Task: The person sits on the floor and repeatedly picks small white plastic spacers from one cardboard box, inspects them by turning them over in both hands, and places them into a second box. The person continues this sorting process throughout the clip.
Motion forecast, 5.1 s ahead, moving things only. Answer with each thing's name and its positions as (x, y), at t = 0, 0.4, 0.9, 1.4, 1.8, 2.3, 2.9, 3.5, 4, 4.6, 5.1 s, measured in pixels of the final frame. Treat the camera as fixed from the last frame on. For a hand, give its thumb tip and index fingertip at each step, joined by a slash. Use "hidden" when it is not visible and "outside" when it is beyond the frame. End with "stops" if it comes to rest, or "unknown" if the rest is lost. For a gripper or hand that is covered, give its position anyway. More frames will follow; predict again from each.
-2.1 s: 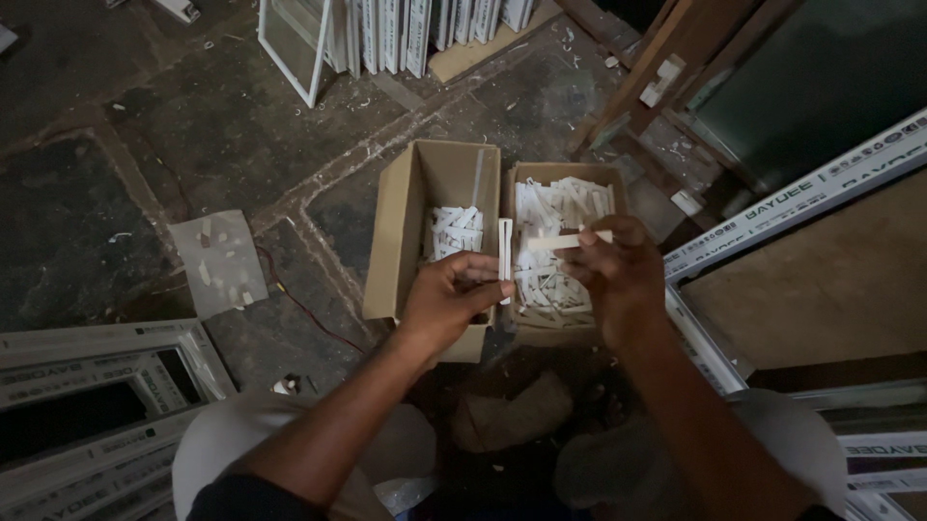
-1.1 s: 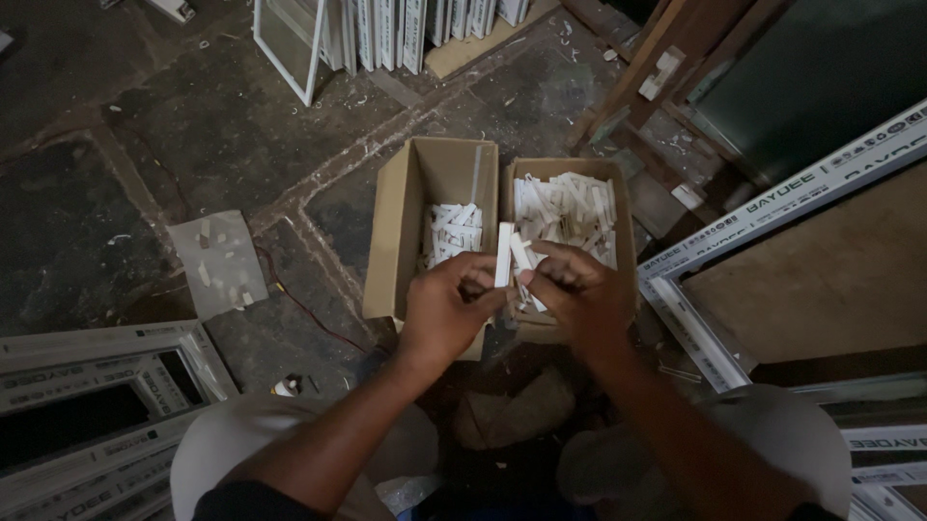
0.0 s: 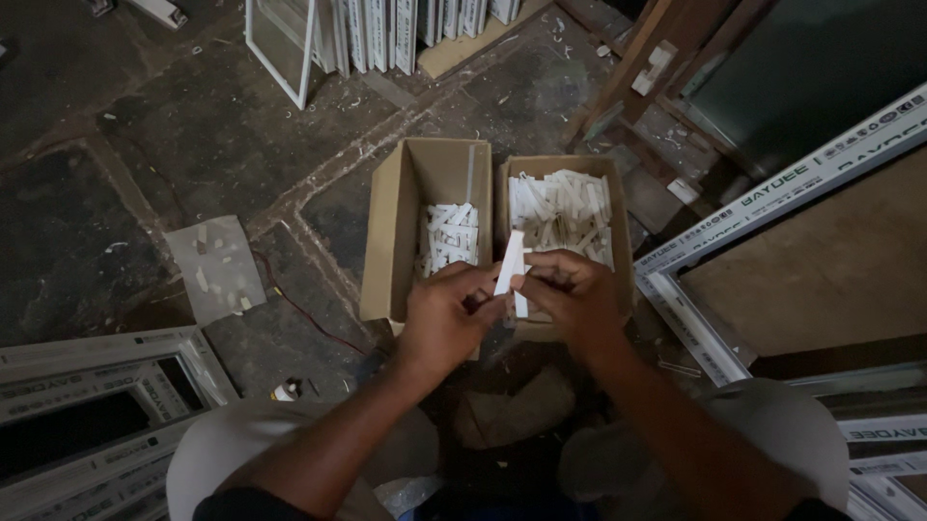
white slotted plastic spacer: (508, 263) (518, 266) (539, 261) (535, 261) (524, 253) (516, 250) (512, 249) (506, 248) (504, 253) (509, 249) (509, 260)
white flat plastic spacer: (520, 276) (521, 272) (540, 262) (535, 261) (524, 253) (516, 250) (512, 249) (506, 248) (504, 253) (509, 249) (509, 260)
left hand: (506, 301)/(510, 262) (513, 302)/(514, 266) (509, 294)/(519, 272) (501, 287)/(508, 271) (492, 278)/(498, 266) (479, 273)/(486, 260) (471, 265)/(470, 239) (464, 258)/(467, 237) (463, 260)/(473, 250) (468, 265)/(469, 249) (473, 272)/(477, 268)
right hand: (520, 282)/(520, 265) (525, 277)/(526, 264) (540, 259)/(542, 249) (533, 260)/(538, 253) (570, 237)/(560, 231) (561, 239)/(553, 231) (566, 251)/(562, 230) (553, 249)/(544, 242) (551, 253)/(543, 251) (554, 248)/(548, 241) (552, 251)/(550, 253)

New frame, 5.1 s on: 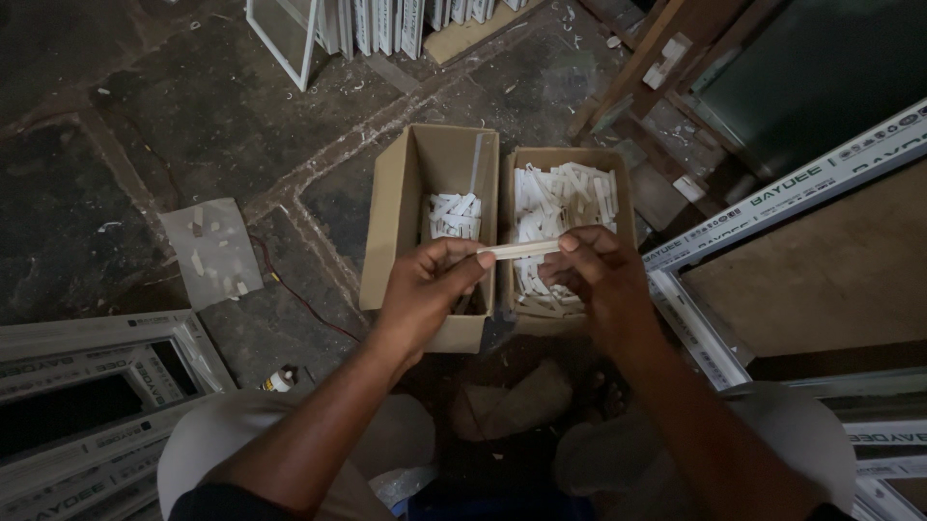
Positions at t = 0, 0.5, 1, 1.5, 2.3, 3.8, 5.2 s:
right hand: (566, 242)/(563, 245) (550, 259)/(553, 263) (544, 264)/(549, 284) (544, 263)/(545, 282) (567, 242)/(553, 257) (569, 254)/(557, 238) (552, 254)/(537, 256)

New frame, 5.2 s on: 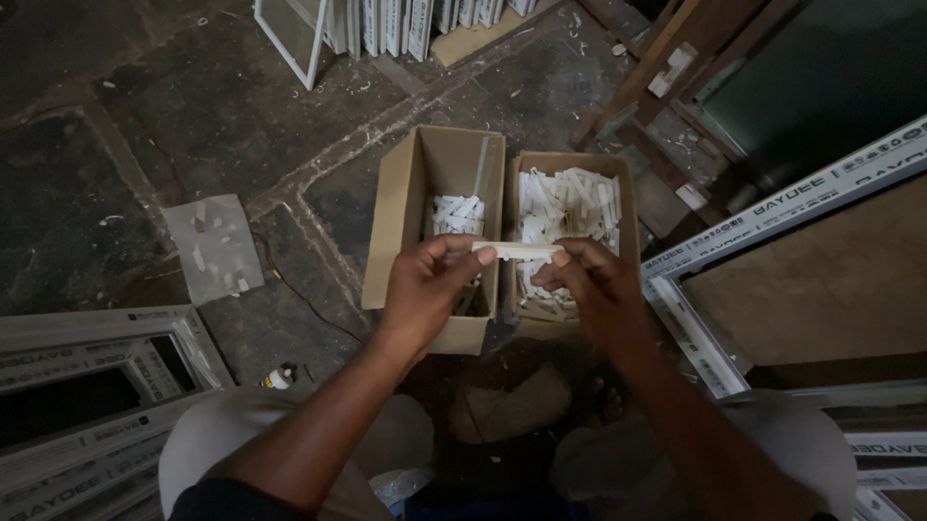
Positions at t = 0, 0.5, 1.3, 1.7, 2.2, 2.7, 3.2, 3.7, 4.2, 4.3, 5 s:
left hand: (485, 258)/(487, 250) (492, 261)/(493, 253) (489, 259)/(494, 248) (492, 284)/(492, 271) (442, 277)/(418, 268) (451, 217)/(444, 223) (329, 170)/(332, 166) (360, 165)/(364, 159) (391, 169)/(391, 163) (393, 172)/(393, 164) (395, 177)/(398, 169)
right hand: (560, 256)/(545, 258) (565, 258)/(551, 255) (571, 254)/(568, 236) (564, 259)/(560, 237) (579, 251)/(575, 226) (607, 234)/(606, 219) (611, 238)/(605, 242) (528, 229)/(537, 220) (539, 232)/(550, 226) (539, 238)/(549, 234) (579, 171)/(581, 175)

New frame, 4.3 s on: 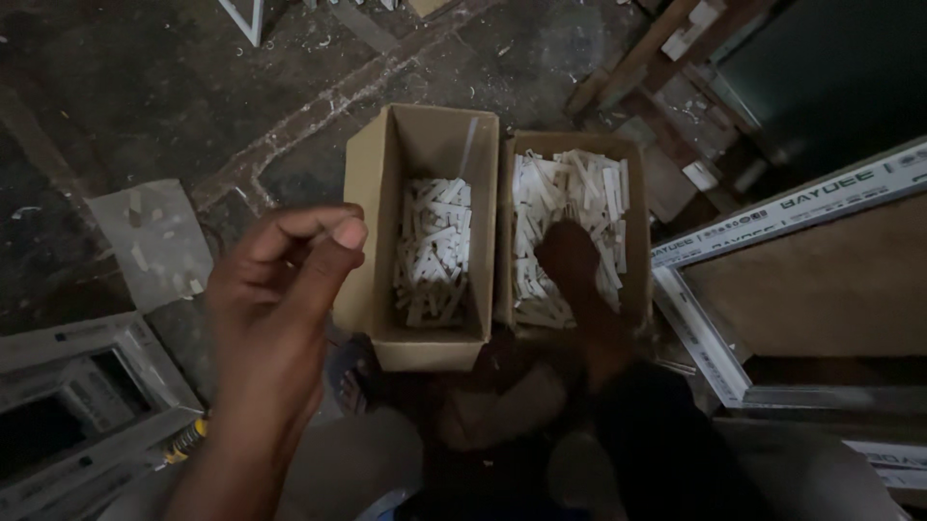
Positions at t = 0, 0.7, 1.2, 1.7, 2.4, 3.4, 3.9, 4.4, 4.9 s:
white slotted plastic spacer: hidden (580, 169) (596, 154) (515, 289) (506, 293) (524, 302) (540, 319) (545, 329) (545, 331)
white flat plastic spacer: hidden (621, 174) (625, 170) (588, 334) (576, 299) (553, 337) stops
left hand: (352, 234)/(352, 218) (355, 243)/(359, 226) (422, 256)/(430, 232) (493, 316)/(495, 285) (511, 319)/(508, 294) (520, 358)/(525, 304) (532, 375)/(535, 317) (529, 383)/(543, 325) (530, 387)/(550, 330)
right hand: (539, 244)/(550, 238) (590, 170)/(592, 172) (591, 172)/(593, 182) (527, 352)/(522, 337) (588, 301)/(570, 285) (559, 340)/(545, 323) (557, 335)/(546, 315) (558, 346)/(549, 306) (560, 331)/(544, 307)

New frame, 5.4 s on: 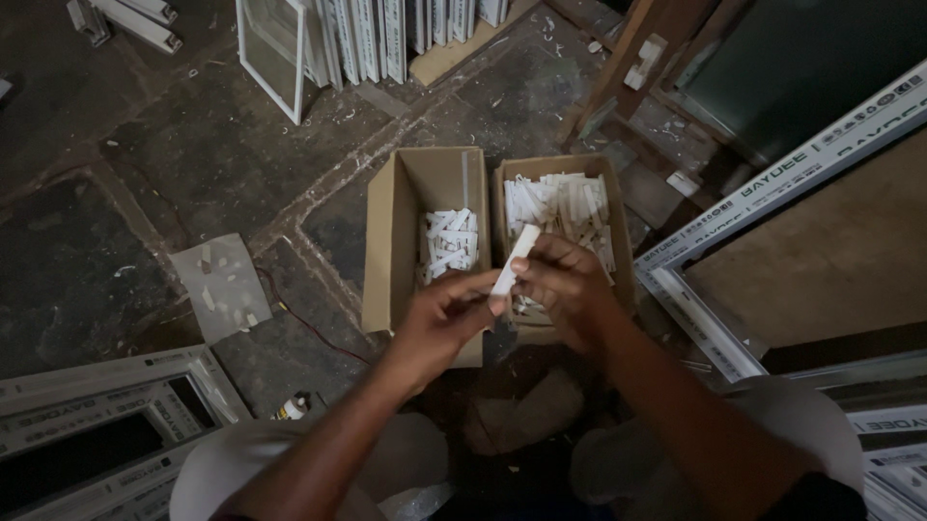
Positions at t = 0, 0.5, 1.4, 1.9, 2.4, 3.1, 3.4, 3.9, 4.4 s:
white slotted plastic spacer: (514, 263) (510, 262) (502, 257) (497, 257) stops
white flat plastic spacer: (514, 265) (510, 262) (502, 257) (497, 257) stops
left hand: (497, 308)/(504, 277) (472, 286)/(482, 275) (463, 284)/(469, 272) (459, 278)/(457, 252) (451, 273)/(452, 254) (454, 275)/(458, 255) (449, 272)/(453, 252) (454, 276)/(454, 245) (451, 274)/(456, 254)
right hand: (522, 264)/(521, 252) (516, 265)/(521, 261) (545, 239)/(531, 243) (549, 242)/(532, 244) (537, 256)/(531, 247) (535, 260)/(531, 246) (532, 260)/(528, 249) (541, 248)/(534, 240) (545, 259)/(540, 239)

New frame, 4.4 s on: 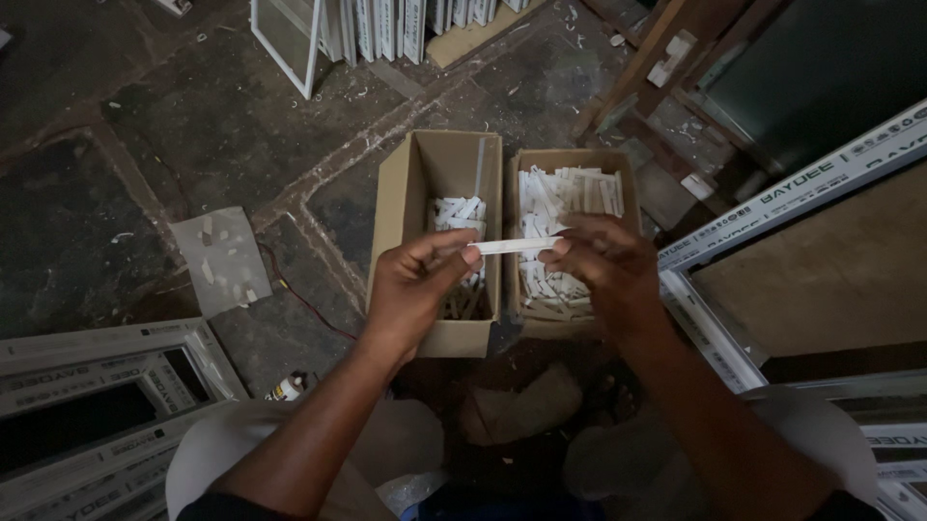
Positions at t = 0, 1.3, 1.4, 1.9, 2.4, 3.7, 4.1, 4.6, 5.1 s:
white slotted plastic spacer: (514, 246) (507, 251) (505, 250) (510, 247) (506, 246) (483, 243) hidden hidden hidden
white flat plastic spacer: (514, 246) (507, 251) (505, 250) (510, 247) (506, 246) (483, 243) hidden hidden hidden
left hand: (470, 256)/(475, 236) (462, 258)/(468, 254) (461, 258)/(467, 254) (466, 255)/(471, 249) (467, 252)/(472, 246) (464, 277)/(459, 270) (437, 284)/(425, 272) (440, 256)/(428, 251) (358, 210)/(365, 209)
right hand: (566, 247)/(562, 226) (549, 251)/(544, 238) (550, 255)/(544, 239) (552, 249)/(541, 237) (546, 246)/(536, 239) (560, 243)/(552, 227) (586, 232)/(577, 218) (642, 205)/(630, 199) (586, 213)/(587, 212)

